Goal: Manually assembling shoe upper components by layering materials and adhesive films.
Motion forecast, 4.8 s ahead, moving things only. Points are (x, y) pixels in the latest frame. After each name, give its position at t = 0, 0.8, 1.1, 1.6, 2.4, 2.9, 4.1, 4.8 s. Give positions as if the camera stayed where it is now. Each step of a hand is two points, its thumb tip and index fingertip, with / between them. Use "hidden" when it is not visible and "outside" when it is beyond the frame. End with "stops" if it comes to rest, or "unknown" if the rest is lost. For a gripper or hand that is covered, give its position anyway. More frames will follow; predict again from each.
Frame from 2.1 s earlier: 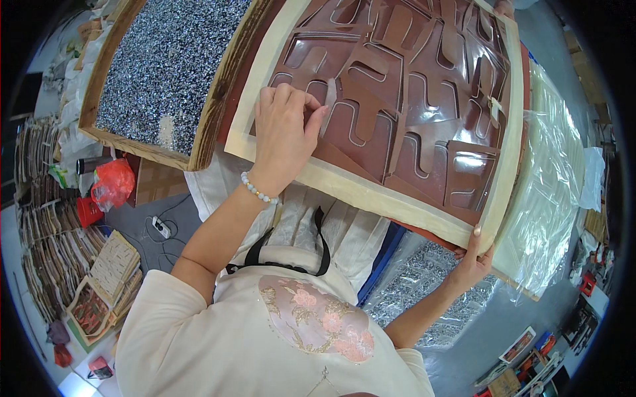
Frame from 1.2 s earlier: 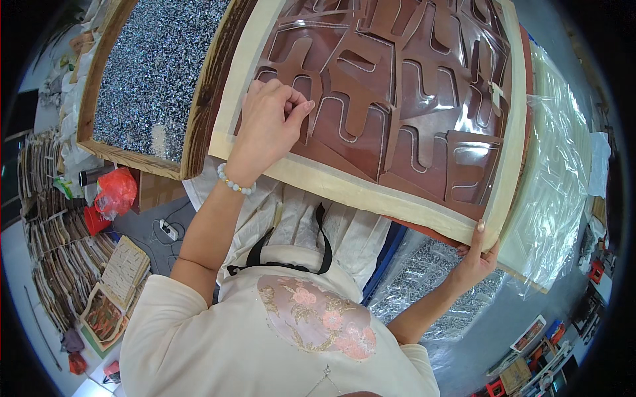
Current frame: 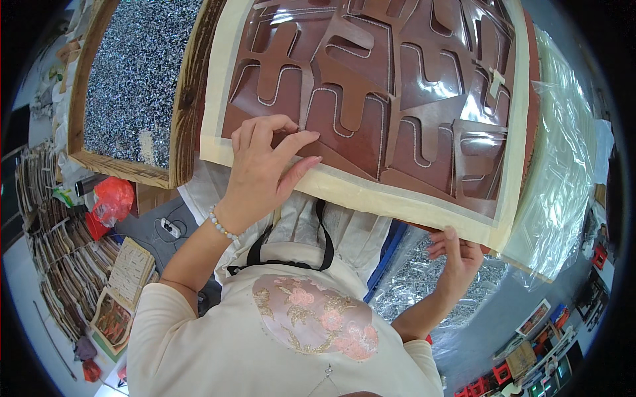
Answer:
tape-edged clear film sheet with brown shoe upper pieces: (386, 69) (385, 65) (386, 64) (386, 63) (393, 68) (396, 71) (405, 74) (410, 76)
left hand: (312, 161)/(312, 134) (300, 142)/(292, 129) (303, 141)/(289, 133) (309, 137)/(294, 128) (342, 201)/(369, 176) (352, 205)/(379, 180) (387, 187)/(402, 166) (406, 173)/(403, 162)
right hand: (454, 227)/(448, 225) (427, 210)/(417, 220) (420, 210)/(418, 213) (420, 208)/(420, 208) (414, 212)/(416, 210) (416, 208)/(411, 208) (421, 209)/(416, 208) (424, 202)/(418, 204)

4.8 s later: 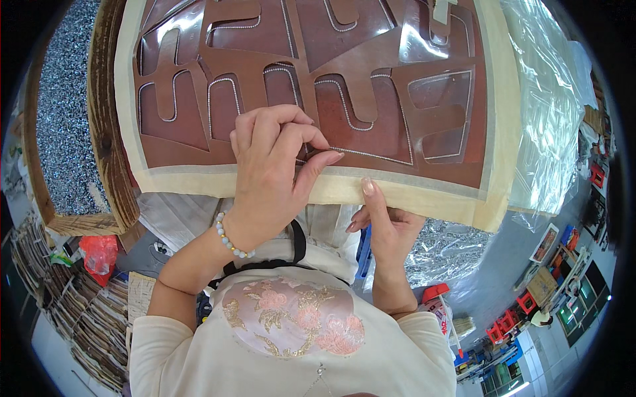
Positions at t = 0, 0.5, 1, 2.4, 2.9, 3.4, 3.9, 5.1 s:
tape-edged clear film sheet with brown shoe upper pieces: (303, 28) (301, 27) (300, 27) (313, 31) (318, 31) (307, 25) (297, 21) (294, 14)
left hand: (331, 156)/(318, 145) (324, 172)/(309, 166) (325, 149)/(314, 141) (363, 178)/(406, 165) (358, 174)/(410, 167) (355, 177)/(406, 170) (348, 182)/(402, 173) (357, 193)/(398, 185)
right hand: (369, 185)/(364, 186) (373, 188)/(367, 186) (364, 186)/(361, 184) (458, 182)/(459, 182) (475, 157)/(474, 172) (488, 145)/(484, 155) (483, 120)/(483, 139) (491, 129)/(494, 135)

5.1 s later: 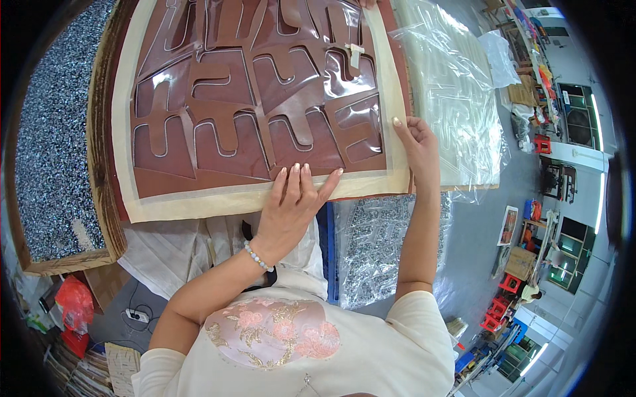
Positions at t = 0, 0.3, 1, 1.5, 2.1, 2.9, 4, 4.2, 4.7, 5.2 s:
tape-edged clear film sheet with brown shoe upper pieces: (252, 71) (247, 73) (240, 74) (242, 71) (232, 83) (242, 86) (252, 77) (227, 81) (226, 89) (252, 86)
left hand: (309, 192)/(336, 174) (308, 197)/(335, 179) (294, 200)/(326, 181) (298, 199)/(330, 181) (310, 237)/(316, 203) (281, 140)/(271, 137) (286, 134)/(273, 121) (261, 118)/(238, 105) (247, 110)/(226, 113) (260, 124)/(232, 126)
right hand: (394, 121)/(400, 126) (382, 122)/(393, 118) (386, 116)/(397, 120) (392, 125)/(385, 95) (364, 123)/(378, 91) (332, 161)/(344, 135) (316, 88)/(339, 89) (313, 62)/(322, 74) (343, 90)/(338, 103) (329, 107)/(343, 111)

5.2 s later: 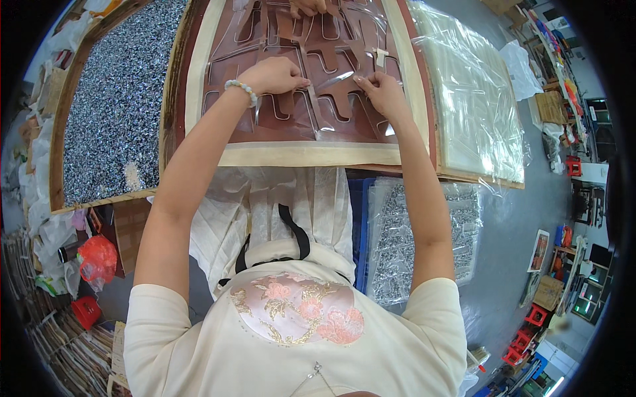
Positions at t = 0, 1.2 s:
right hand: (355, 78)/(366, 85) (349, 95)/(358, 87)

